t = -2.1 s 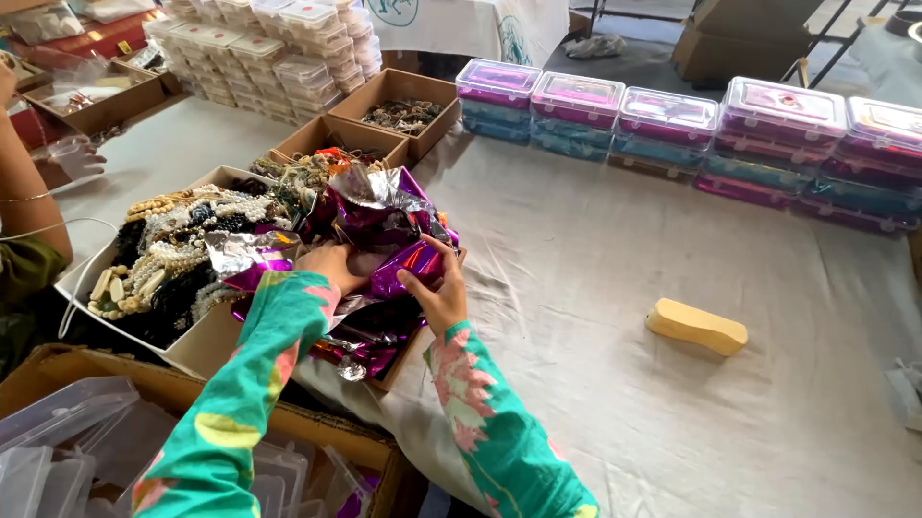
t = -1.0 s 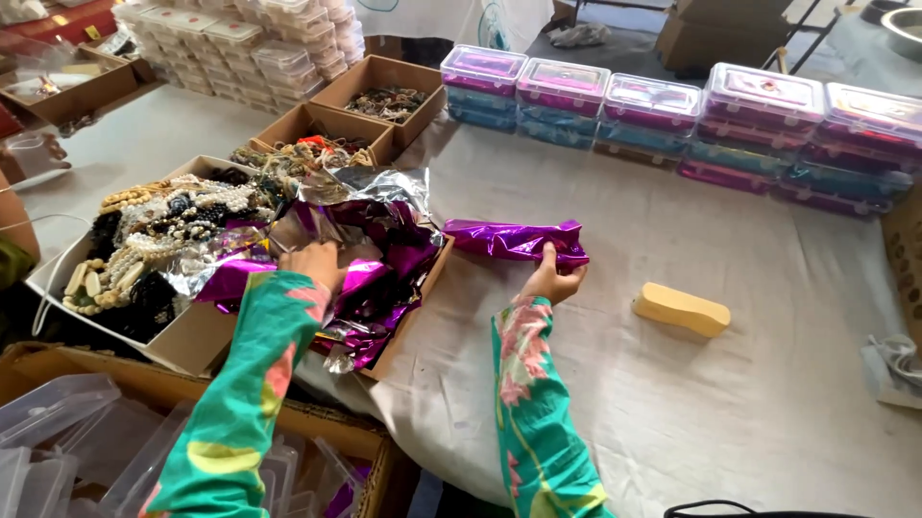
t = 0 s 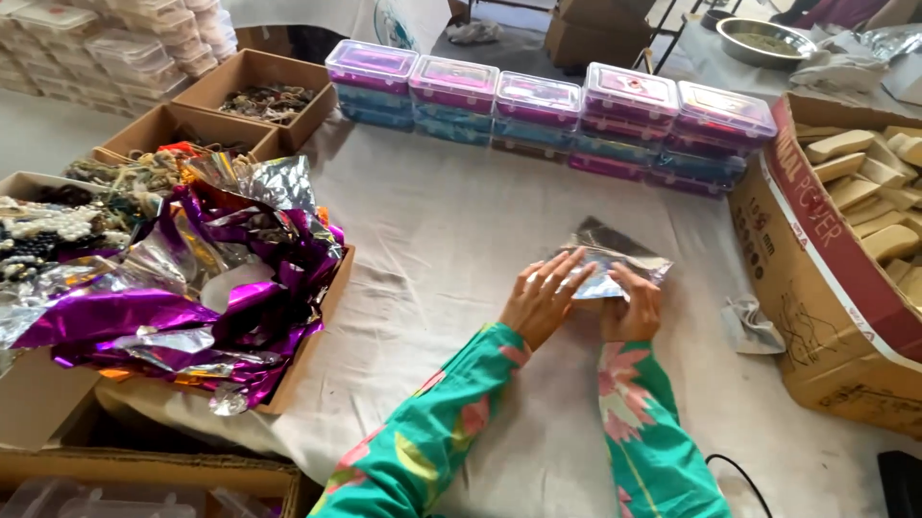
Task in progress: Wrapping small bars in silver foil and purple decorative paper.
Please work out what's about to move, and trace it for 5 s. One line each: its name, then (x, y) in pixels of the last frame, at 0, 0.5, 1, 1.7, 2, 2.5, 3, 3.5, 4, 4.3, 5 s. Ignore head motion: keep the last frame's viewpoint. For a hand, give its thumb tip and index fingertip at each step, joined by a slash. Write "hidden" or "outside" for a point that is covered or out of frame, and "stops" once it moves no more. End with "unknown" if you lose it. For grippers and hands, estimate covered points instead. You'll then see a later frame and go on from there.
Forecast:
purple and silver foil sheet: (608, 262) (576, 257) (562, 252) (562, 246) (559, 243) (567, 268) stops
pale wooden bar: (569, 291) (569, 291) (590, 292) (602, 290) (591, 292) (671, 257) (588, 283) (583, 298) (583, 294) (579, 295) (584, 303)
left hand: (574, 304)/(589, 261) (564, 289)/(568, 285) (551, 282)/(546, 279) (555, 294)/(552, 289) (553, 288)/(552, 283) (578, 338)/(571, 322) (575, 330)/(575, 316) (548, 301)/(559, 270) (548, 307)/(548, 274) (544, 312)/(541, 279) (575, 347)/(574, 283)
right hand: (615, 288)/(615, 269) (594, 291)/(595, 278) (590, 295)/(623, 268) (594, 302)/(609, 277) (589, 304)/(605, 277) (665, 271)/(694, 265) (589, 296)/(606, 274) (595, 306)/(599, 288) (592, 313)/(611, 273) (592, 316)/(609, 273) (589, 317)/(601, 278)

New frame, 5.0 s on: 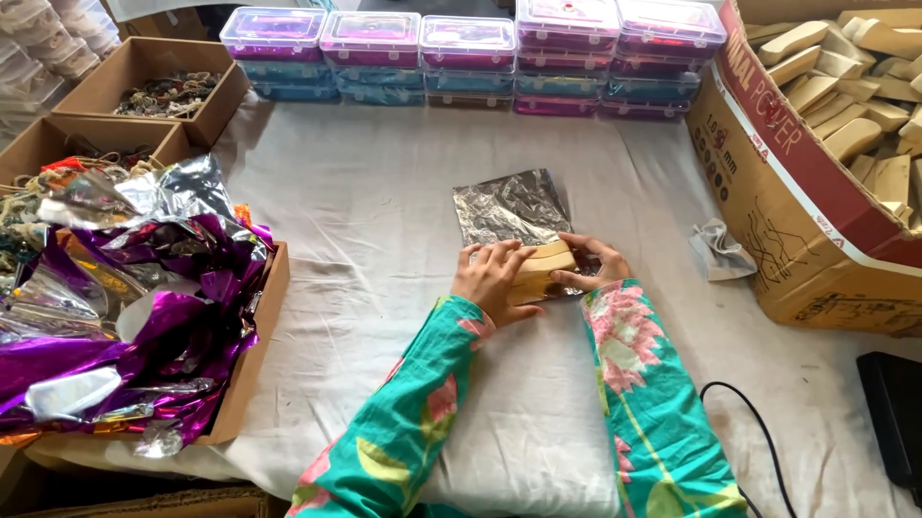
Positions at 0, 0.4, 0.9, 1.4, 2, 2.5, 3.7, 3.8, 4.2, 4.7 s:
purple and silver foil sheet: (513, 223) (511, 222) (510, 222) (521, 221) (523, 229) (521, 235) (521, 236) (523, 237) (525, 238) (531, 243)
left hand: (542, 311)/(531, 246) (532, 301)/(537, 258) (524, 286)/(523, 252) (515, 278)/(518, 252) (508, 266)/(503, 243) (508, 252)/(500, 245) (503, 248)/(493, 247) (503, 249)/(492, 247) (497, 243)/(489, 244) (517, 262)/(511, 258)
right hand: (554, 277)/(561, 234) (554, 275)/(561, 234) (552, 287)/(561, 231) (552, 279)/(560, 239) (550, 269)/(554, 241) (553, 257)/(557, 248) (559, 251)/(561, 250) (564, 248)/(565, 248) (564, 250)/(565, 252) (571, 235)/(573, 229)

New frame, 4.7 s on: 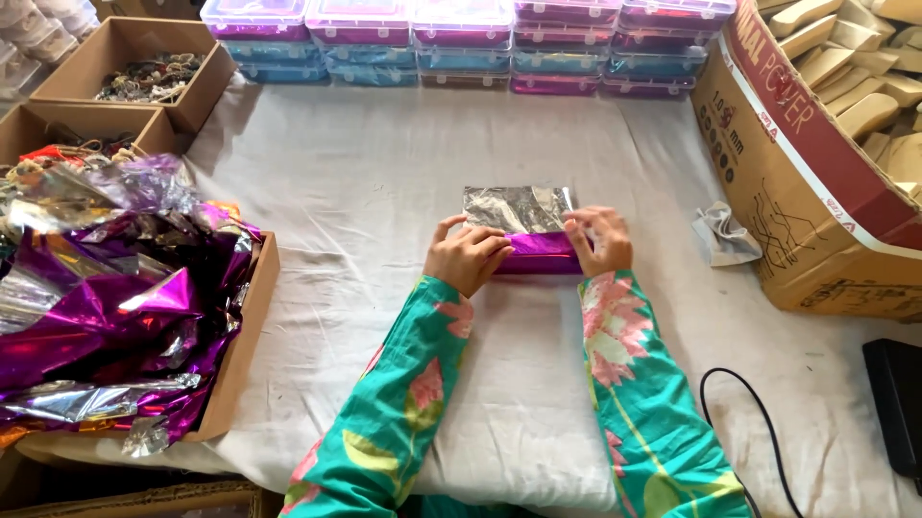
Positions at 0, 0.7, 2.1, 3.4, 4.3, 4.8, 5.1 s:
left hand: (512, 250)/(505, 246) (507, 273)/(506, 224) (495, 236)/(479, 216) (488, 223)/(460, 182) (487, 230)/(491, 216) (514, 245)/(511, 226) (511, 242)/(508, 229)
right hand: (567, 222)/(570, 215) (533, 271)/(533, 228) (533, 258)/(541, 219) (560, 220)/(571, 196) (559, 229)/(556, 219) (548, 231)/(548, 217) (529, 255)/(535, 229)

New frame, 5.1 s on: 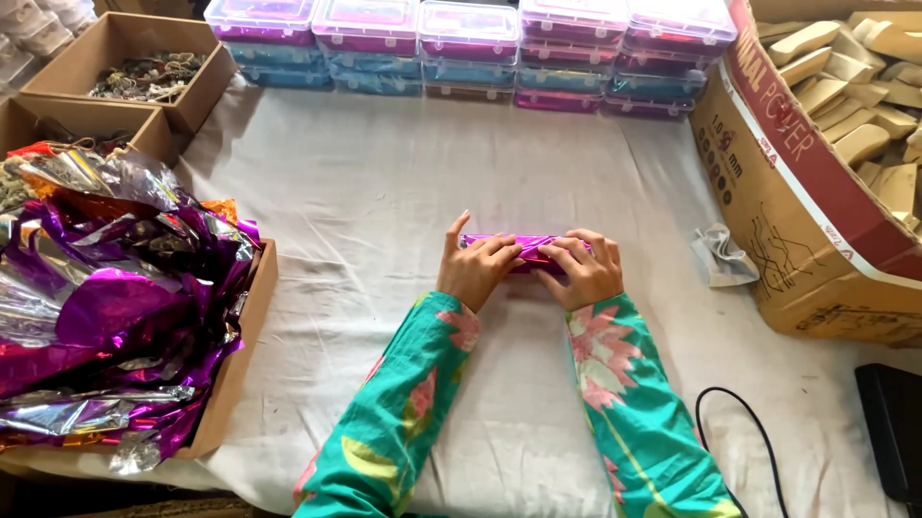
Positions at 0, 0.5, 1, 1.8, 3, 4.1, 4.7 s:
purple and silver foil sheet: (524, 252) (530, 253) (532, 254) (485, 213) (411, 218) (407, 212) (407, 212)
small grey-white cloth: (725, 256) (725, 256) (725, 256) (725, 256) (725, 256) (729, 264) (699, 229)
left hand: (520, 258)/(517, 245) (512, 274)/(519, 245) (516, 275)/(523, 240) (477, 238)/(462, 209) (396, 217)/(387, 222) (531, 264)/(530, 260) (533, 266)/(535, 263)
right hand: (538, 272)/(546, 247) (544, 265)/(550, 252) (550, 270)/(550, 242) (570, 250)/(584, 215) (568, 253)/(579, 220) (647, 248)/(674, 235) (646, 237)/(690, 219)

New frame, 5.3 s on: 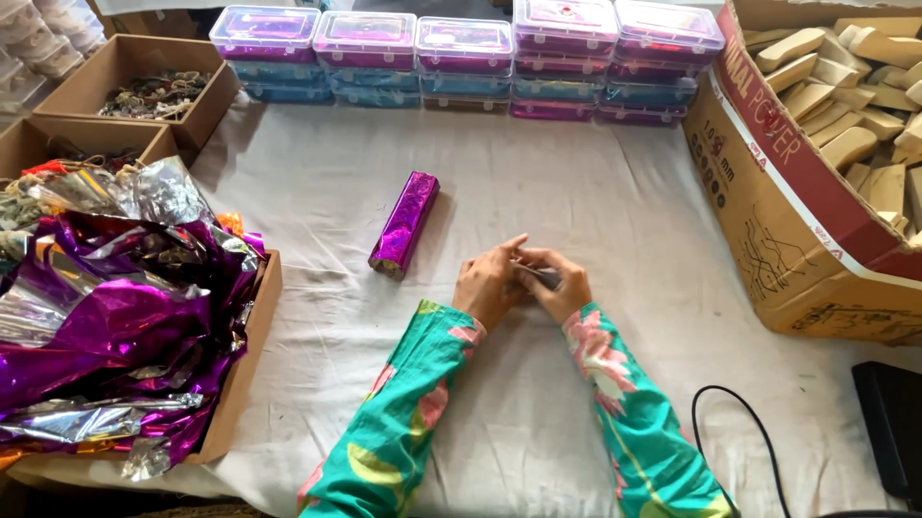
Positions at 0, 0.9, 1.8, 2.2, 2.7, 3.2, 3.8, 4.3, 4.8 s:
small grey-white cloth: (536, 275) (548, 286) (550, 286) (553, 287) (556, 283) (559, 280) (553, 277) stops
left hand: (523, 286)/(524, 238) (548, 307)/(545, 291) (546, 319)/(541, 304) (541, 321)/(542, 303) (545, 322)/(548, 301) (547, 320)/(552, 300) (540, 320)/(547, 296) stops
right hand: (523, 273)/(523, 252) (802, 57)/(899, 9) (812, 214)/(804, 209) (830, 176)/(856, 133) (849, 200)/(844, 163) (848, 193)/(839, 169) (920, 92)/outside (898, 145)/(906, 135) (876, 51)/(916, 14)

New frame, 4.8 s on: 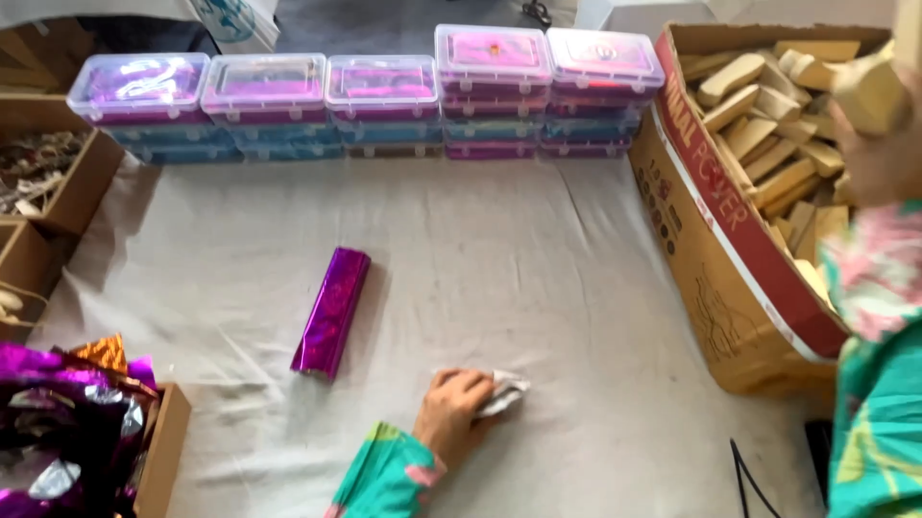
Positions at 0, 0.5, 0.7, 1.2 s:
pale wooden bar: (873, 89) (467, 391) (481, 370) hidden
small grey-white cloth: (501, 393) (430, 385) (441, 382) (450, 381)
left hand: (495, 419)/(498, 397) (445, 405)/(430, 390) (440, 408)/(429, 396) (448, 390)/(439, 376)
right hand: (834, 128)/(874, 93) (475, 387)/(459, 361) (465, 392)/(472, 356) (472, 340)/(476, 309)

